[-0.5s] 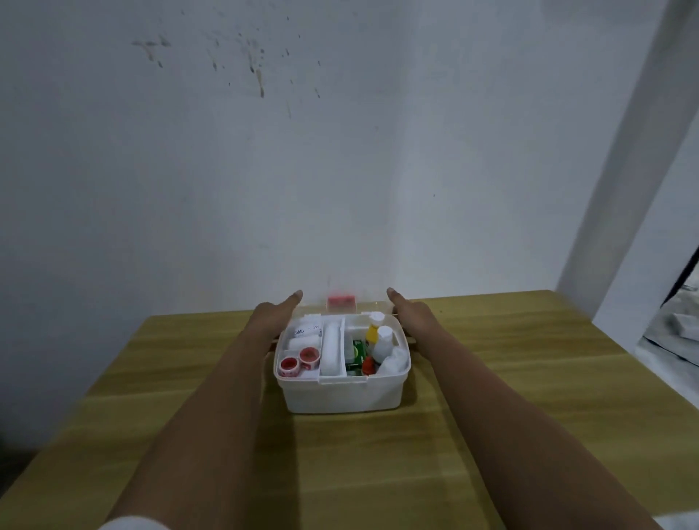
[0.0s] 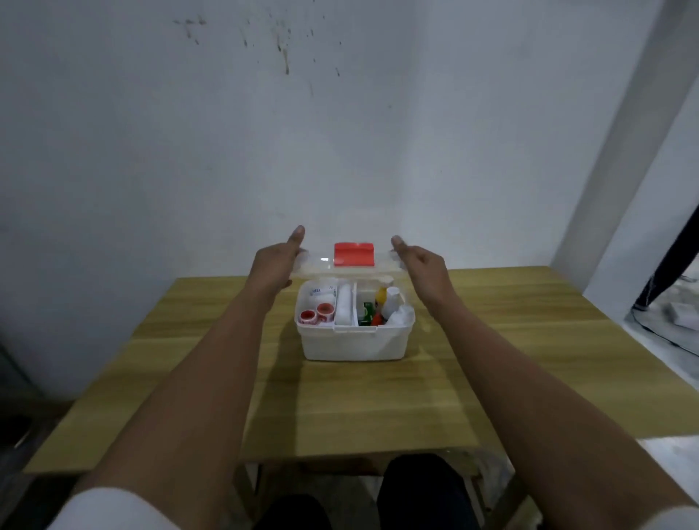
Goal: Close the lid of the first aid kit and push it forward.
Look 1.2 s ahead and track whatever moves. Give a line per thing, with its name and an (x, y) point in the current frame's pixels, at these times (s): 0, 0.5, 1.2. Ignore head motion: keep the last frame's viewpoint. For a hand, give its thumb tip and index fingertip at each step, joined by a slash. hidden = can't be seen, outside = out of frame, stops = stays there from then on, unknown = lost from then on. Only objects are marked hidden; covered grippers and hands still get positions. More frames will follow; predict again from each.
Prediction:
white first aid kit with clear lid and red latch: (354, 314) (354, 320) (364, 274)
left hand: (300, 227)/(307, 253) (343, 338)/(315, 280) (343, 278)/(327, 240)
right hand: (392, 239)/(390, 262) (361, 338)/(383, 278) (382, 284)/(399, 239)

